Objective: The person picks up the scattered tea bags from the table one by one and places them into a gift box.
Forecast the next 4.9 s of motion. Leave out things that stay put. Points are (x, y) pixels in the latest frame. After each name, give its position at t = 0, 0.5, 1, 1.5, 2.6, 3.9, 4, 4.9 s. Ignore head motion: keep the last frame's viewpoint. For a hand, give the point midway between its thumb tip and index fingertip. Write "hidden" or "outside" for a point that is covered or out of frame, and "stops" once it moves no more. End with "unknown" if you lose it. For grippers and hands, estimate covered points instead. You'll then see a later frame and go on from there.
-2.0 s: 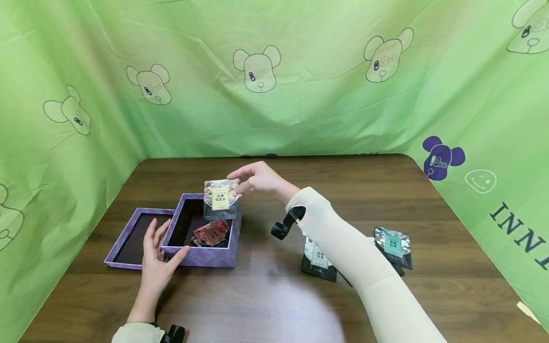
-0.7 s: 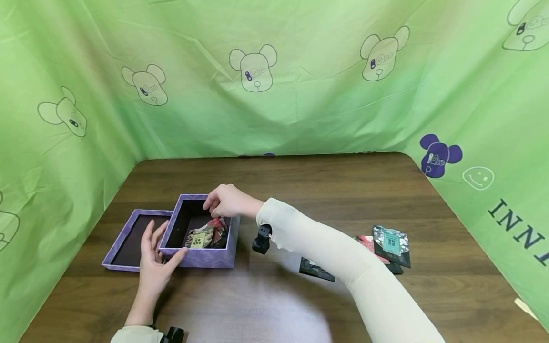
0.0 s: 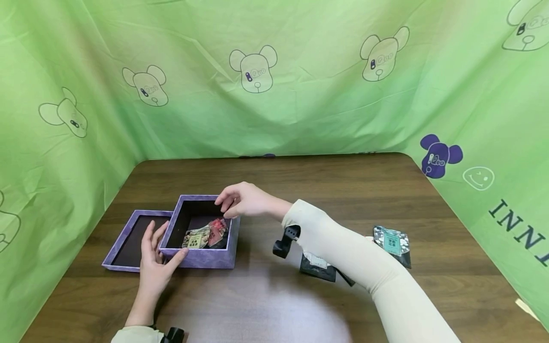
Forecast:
tea bag with teal label: (392, 245) (392, 245) (392, 245) (392, 245) (392, 245) (392, 244) (393, 242) (365, 222)
right hand: (236, 212) (279, 208) (317, 210) (356, 211) (409, 229) (417, 233) (418, 231) (389, 211)

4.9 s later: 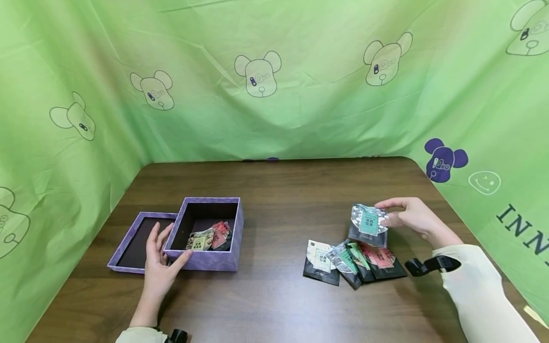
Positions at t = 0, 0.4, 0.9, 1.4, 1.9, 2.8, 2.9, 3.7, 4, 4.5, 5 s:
tea bag with teal label: (369, 225) (342, 213) (310, 204) (278, 202) (235, 205) (210, 235) stops
right hand: (393, 215) (365, 203) (334, 193) (301, 191) (260, 194) (230, 211) (230, 211) (245, 207) (268, 210) (311, 213) (353, 212)

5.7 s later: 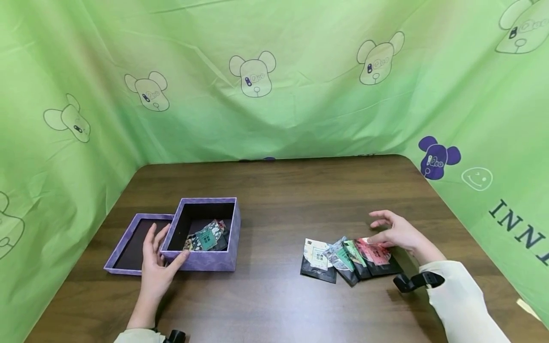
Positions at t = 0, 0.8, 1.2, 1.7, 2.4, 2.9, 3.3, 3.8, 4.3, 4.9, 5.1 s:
tea bag with pink label: (377, 256) (379, 259) (381, 260) (392, 259) (380, 244) (361, 232) (341, 224) (313, 214) (286, 210) (246, 207) (230, 206)
right hand: (383, 227) (386, 244) (388, 253) (399, 244) (392, 228) (375, 218) (356, 209) (327, 199) (300, 195) (260, 191) (245, 191)

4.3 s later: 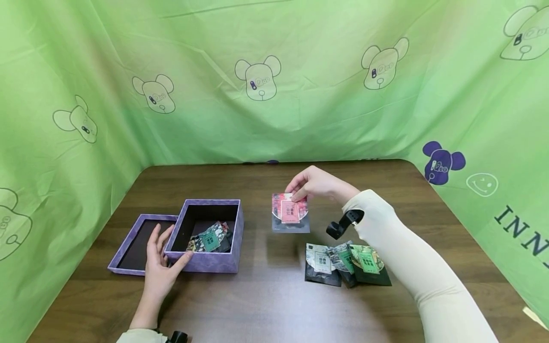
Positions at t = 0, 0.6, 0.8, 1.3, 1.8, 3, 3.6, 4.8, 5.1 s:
tea bag with pink label: (290, 212) (249, 208) (234, 208) (204, 214) (211, 232) stops
right hand: (304, 198) (263, 193) (248, 193) (223, 199) (225, 206) (276, 205) (323, 219) (385, 251) (383, 259)

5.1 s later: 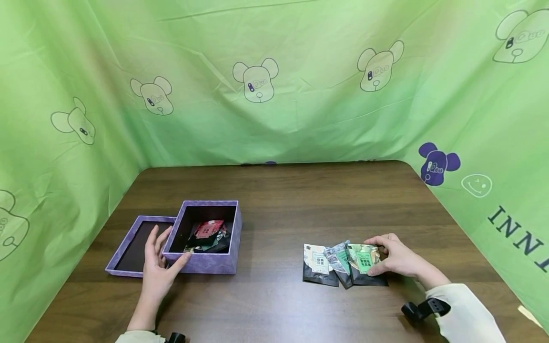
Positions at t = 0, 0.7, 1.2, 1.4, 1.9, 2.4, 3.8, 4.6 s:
light green tea bag: (366, 264) (369, 259) (370, 256) (369, 252) (351, 242) (326, 227) (244, 206) (206, 219)

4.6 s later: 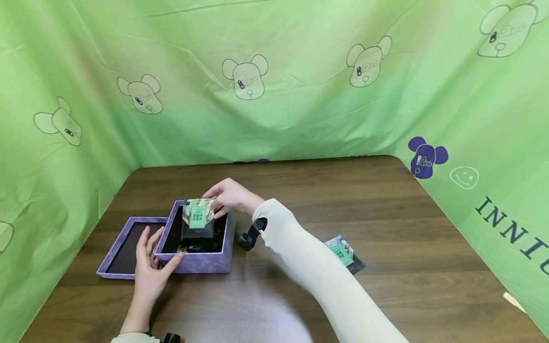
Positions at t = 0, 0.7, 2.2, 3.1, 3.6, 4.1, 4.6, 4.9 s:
light green tea bag: (198, 218) (201, 238) stops
right hand: (221, 205) (223, 214) (277, 221) (351, 238) (352, 246) (354, 247) (364, 241) (366, 237)

